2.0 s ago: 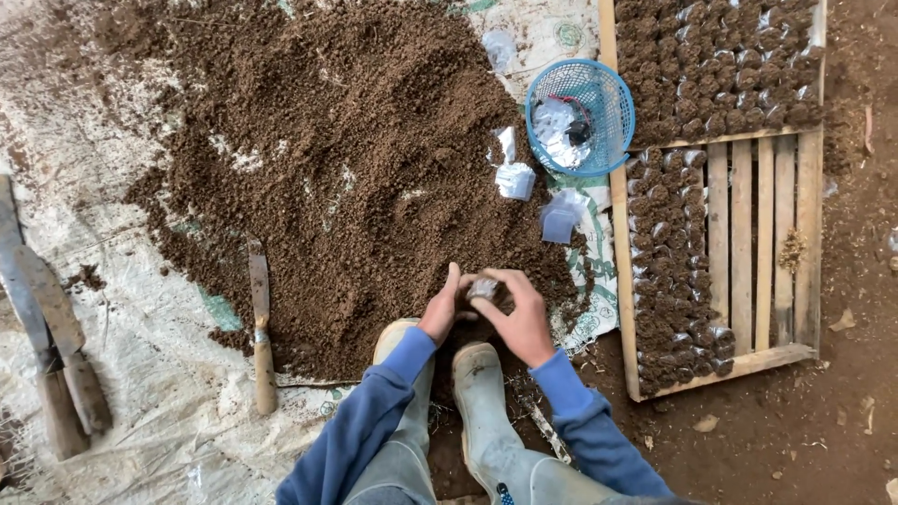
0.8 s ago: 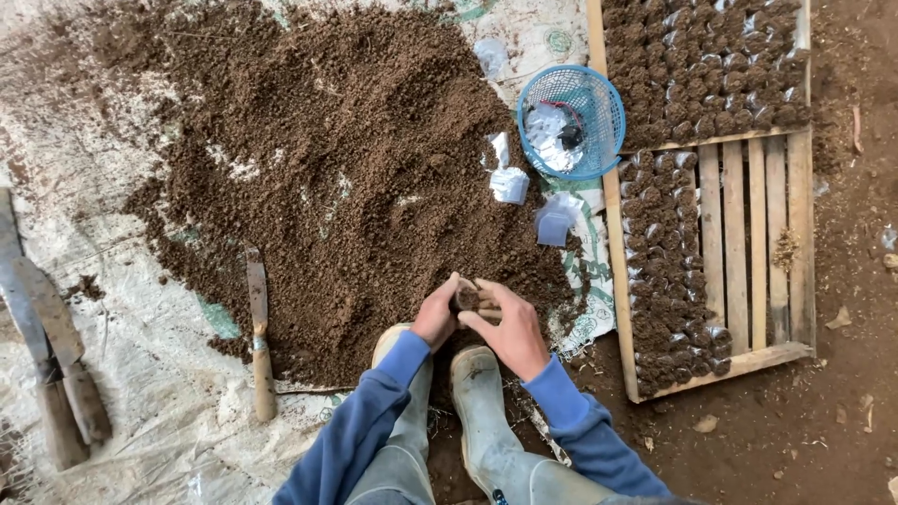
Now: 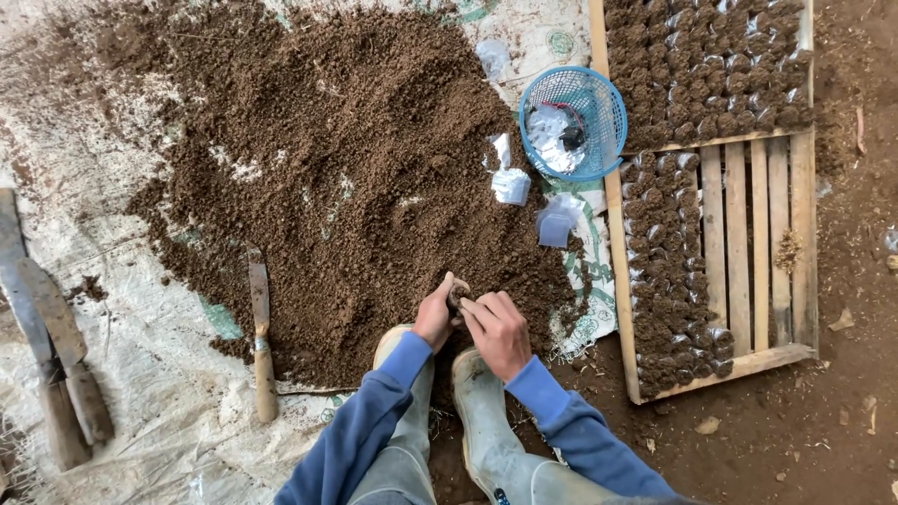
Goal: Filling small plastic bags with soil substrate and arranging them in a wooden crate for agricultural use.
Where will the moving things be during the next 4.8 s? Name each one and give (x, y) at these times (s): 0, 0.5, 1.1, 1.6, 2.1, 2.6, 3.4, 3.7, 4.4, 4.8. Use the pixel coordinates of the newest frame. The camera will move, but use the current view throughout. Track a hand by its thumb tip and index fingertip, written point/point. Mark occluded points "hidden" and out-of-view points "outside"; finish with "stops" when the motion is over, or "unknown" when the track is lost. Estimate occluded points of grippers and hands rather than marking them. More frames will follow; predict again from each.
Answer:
small soil-filled plastic bag: (457, 297) (458, 298) (452, 291) (453, 293) (457, 292) (459, 294) (517, 304) (567, 303) (784, 313) (757, 302)
left hand: (449, 271)/(468, 290) (450, 272)/(469, 288) (436, 261)/(458, 287) (439, 265)/(460, 288) (451, 266)/(470, 289) (448, 267)/(469, 286) (475, 268)/(482, 286) (484, 300)/(490, 287) (480, 313)/(475, 308) (480, 315)/(474, 308)
right hand: (463, 307)/(463, 301) (458, 306)/(462, 299) (485, 290)/(484, 277) (470, 335)/(475, 323) (479, 297)/(471, 278) (466, 306)/(464, 300) (470, 310)/(475, 287) (508, 300)/(514, 287) (747, 301)/(761, 296) (712, 294)/(724, 283)

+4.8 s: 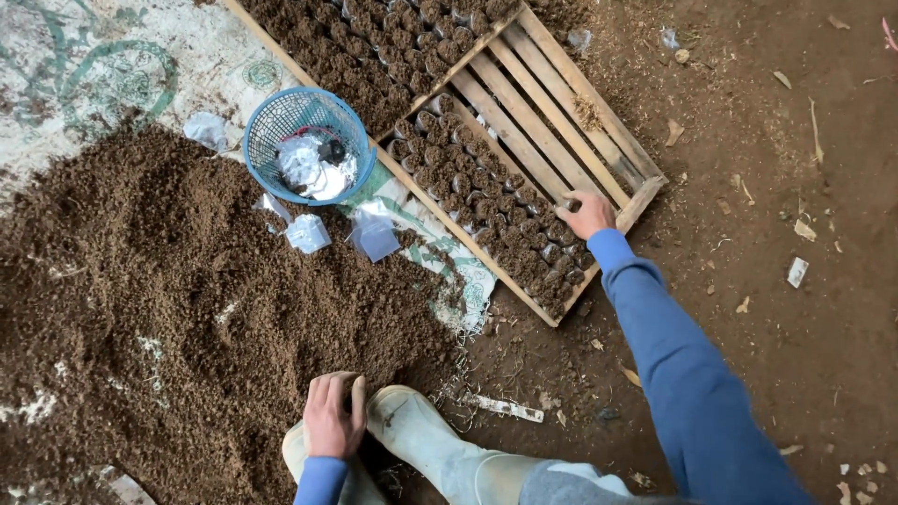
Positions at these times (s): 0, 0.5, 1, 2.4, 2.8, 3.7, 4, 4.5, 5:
small soil-filled plastic bag: (570, 209) (565, 217) (567, 208) (564, 240) stops
small clear plastic bag: hidden hidden hidden (401, 242) (386, 299) (350, 389) (356, 392) (345, 394) (349, 402)
bunch of flat translucent plastic bags: (373, 233) (373, 233) (373, 233) (385, 234) (365, 259) (388, 249) stops
left hand: (361, 381)/(355, 378) (358, 382)/(353, 378) (358, 381)/(352, 378) (336, 386)/(328, 383) (326, 389)/(305, 372) (341, 400)/(343, 401) (335, 405)/(340, 407) (353, 396)/(331, 405) (333, 397)/(334, 418)
right hand: (559, 212)/(562, 196) (558, 212)/(557, 202) (566, 194)/(570, 206) (416, 242)/(412, 237) (399, 283)/(394, 270) (364, 380)/(358, 369) (363, 369)/(353, 378) (349, 388)/(344, 385) (355, 390)/(353, 387)

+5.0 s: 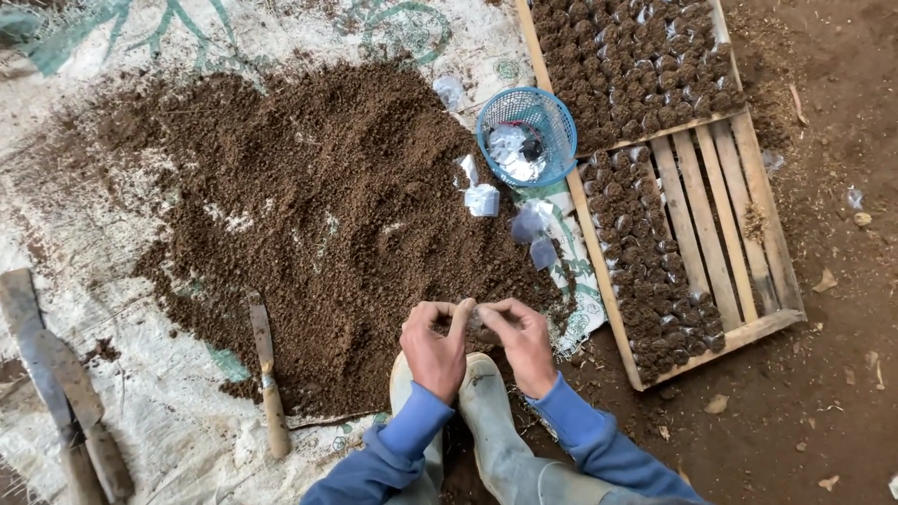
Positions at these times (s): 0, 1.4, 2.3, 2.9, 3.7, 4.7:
small clear plastic bag: (474, 316) (460, 287) (425, 293) (441, 293) (454, 303) (458, 307)
left hand: (470, 301)/(461, 319) (464, 300)/(465, 291) (432, 295)/(415, 293) (441, 297)/(437, 285) (439, 313)/(445, 296) (449, 312)/(454, 295)
right hand: (480, 310)/(477, 309) (468, 309)/(464, 312) (434, 272)/(440, 255) (441, 350)/(444, 334) (465, 309)/(454, 281) (469, 308)/(458, 289)

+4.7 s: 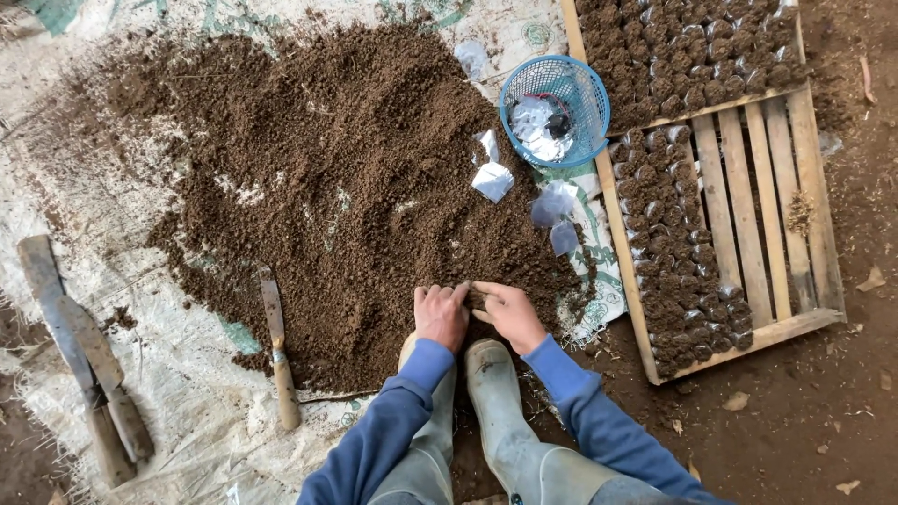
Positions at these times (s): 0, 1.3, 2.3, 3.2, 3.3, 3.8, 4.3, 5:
small clear plastic bag: (470, 299) (464, 300) (468, 291) (463, 296) (463, 295) (472, 303) (424, 287) (465, 292)
left hand: (461, 302)/(468, 285) (462, 298)/(466, 282) (466, 299)/(455, 285) (444, 271)/(471, 295) (446, 272)/(471, 296) (464, 278)/(479, 303) (394, 254)/(428, 275) (450, 264)/(474, 294)
right hand: (482, 304)/(472, 281) (478, 323)/(477, 315) (481, 291)/(485, 288) (489, 301)/(478, 285) (495, 305)/(476, 283) (480, 296)/(474, 292) (460, 284)/(453, 276) (499, 293)/(498, 284)

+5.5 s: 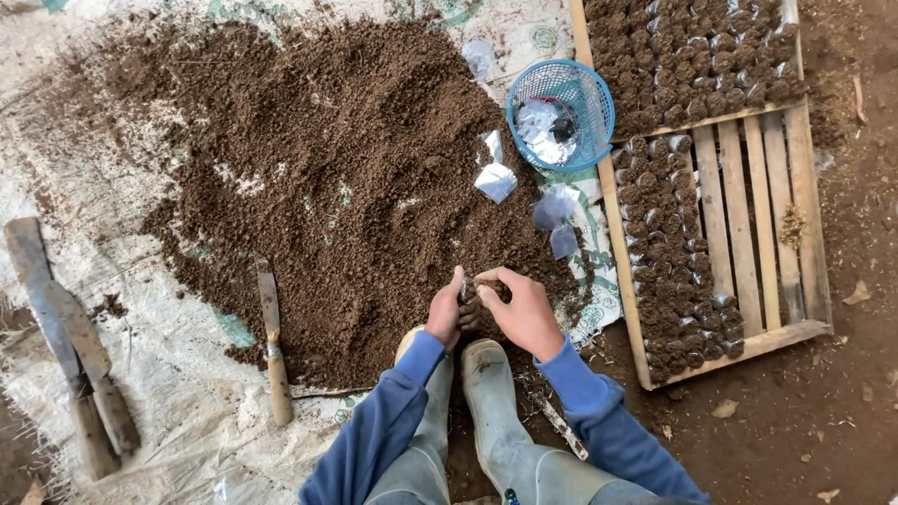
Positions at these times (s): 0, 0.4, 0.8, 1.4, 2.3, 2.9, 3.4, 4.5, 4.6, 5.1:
left hand: (458, 261)/(465, 300) (456, 261)/(467, 297) (465, 266)/(469, 299) (458, 268)/(467, 298) (454, 267)/(470, 289) stops
right hand: (484, 290)/(481, 277) (490, 290)/(473, 272) (483, 291)/(481, 280) (474, 297)/(475, 290) (471, 307)/(473, 296) (480, 304)/(469, 297) (496, 290)/(488, 277) (475, 290)/(465, 278) (485, 289)/(467, 273) (479, 305)/(471, 301)

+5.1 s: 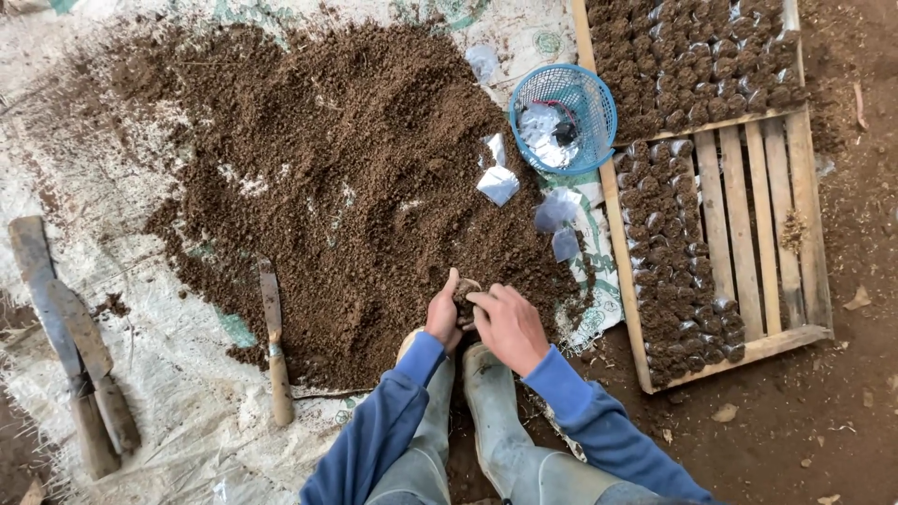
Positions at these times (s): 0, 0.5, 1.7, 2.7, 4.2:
small clear plastic bag: (467, 296) (466, 295) (471, 297) (469, 298) (512, 339)
left hand: (452, 267)/(476, 288) (450, 264)/(475, 288) (465, 270)/(475, 291) (463, 270)/(474, 295) (521, 336)/(515, 338)
right hand: (481, 305)/(473, 302) (481, 297)/(471, 293) (480, 308)/(483, 306) (491, 304)/(487, 304) (524, 332)/(524, 325)

